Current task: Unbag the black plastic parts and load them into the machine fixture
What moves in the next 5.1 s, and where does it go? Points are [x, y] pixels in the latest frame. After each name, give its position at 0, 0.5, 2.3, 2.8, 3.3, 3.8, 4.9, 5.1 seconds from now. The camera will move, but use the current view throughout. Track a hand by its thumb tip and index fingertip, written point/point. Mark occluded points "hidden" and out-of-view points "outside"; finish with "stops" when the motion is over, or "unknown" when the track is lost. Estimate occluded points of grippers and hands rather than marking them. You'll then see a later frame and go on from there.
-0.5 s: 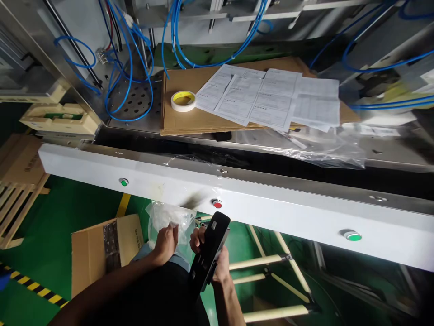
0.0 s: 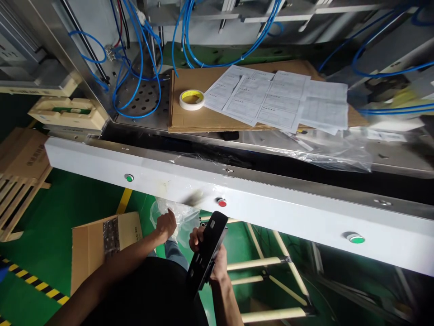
long black plastic part: [207, 251] [210, 250] [82, 105] [75, 104] [77, 106] [72, 109] hidden hidden
left hand: [176, 215]/[174, 214] [176, 227]/[170, 219] [50, 128]/[60, 127] [59, 104]/[63, 101] [61, 115]/[60, 105] [132, 192]/[133, 177] [151, 204]/[144, 195] [159, 202]/[155, 197]
right hand: [206, 229]/[202, 242] [209, 227]/[208, 236] [83, 107]/[87, 94] [81, 106]/[85, 100] [86, 121]/[90, 110] [172, 193]/[169, 186] [243, 237]/[240, 232] [169, 222]/[169, 211]

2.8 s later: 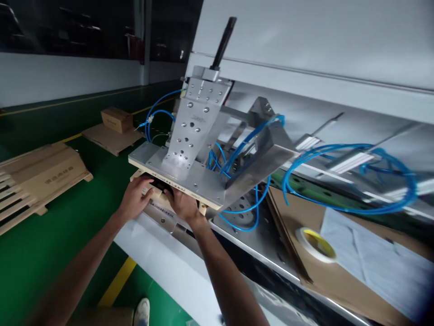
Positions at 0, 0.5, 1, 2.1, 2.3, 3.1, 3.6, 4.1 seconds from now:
long black plastic part: [161, 186] [167, 193] [161, 194] hidden hidden hidden hidden hidden
left hand: [152, 187]/[154, 181] [148, 197]/[147, 182] outside outside outside outside outside outside
right hand: [166, 191]/[170, 182] [176, 222]/[183, 207] outside outside outside outside outside outside

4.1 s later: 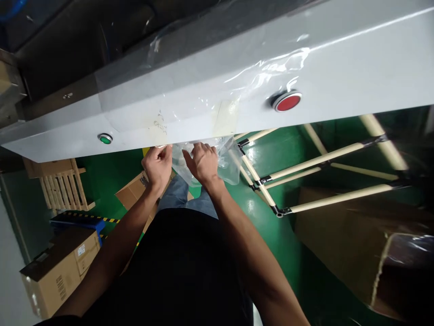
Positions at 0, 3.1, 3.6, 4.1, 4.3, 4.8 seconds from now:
black plastic part in clear bag: hidden [174, 204] [161, 227] [241, 231] [246, 229] [245, 226]
left hand: [170, 143]/[170, 148] [181, 203]/[179, 206] [174, 230]/[170, 235] [239, 234]/[233, 217] [241, 232]/[235, 214] [238, 230]/[235, 218]

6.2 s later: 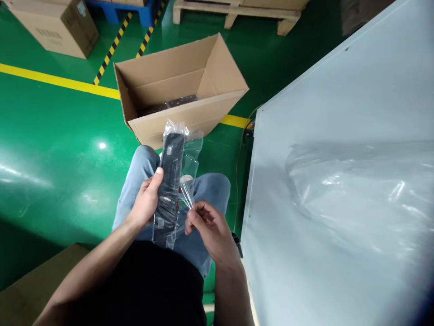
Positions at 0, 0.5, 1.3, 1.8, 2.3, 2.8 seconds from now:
black plastic part in clear bag: [169, 188] [159, 185] [164, 193] [165, 196] [180, 206] [178, 214]
left hand: [160, 164]/[175, 183] [151, 160]/[165, 181] [160, 167]/[168, 178] [163, 172]/[171, 181] [195, 194]/[191, 194] [194, 191]/[194, 206]
right hand: [190, 207]/[190, 212] [182, 219]/[180, 217] [195, 206]/[186, 209] [217, 207]/[203, 195] unknown

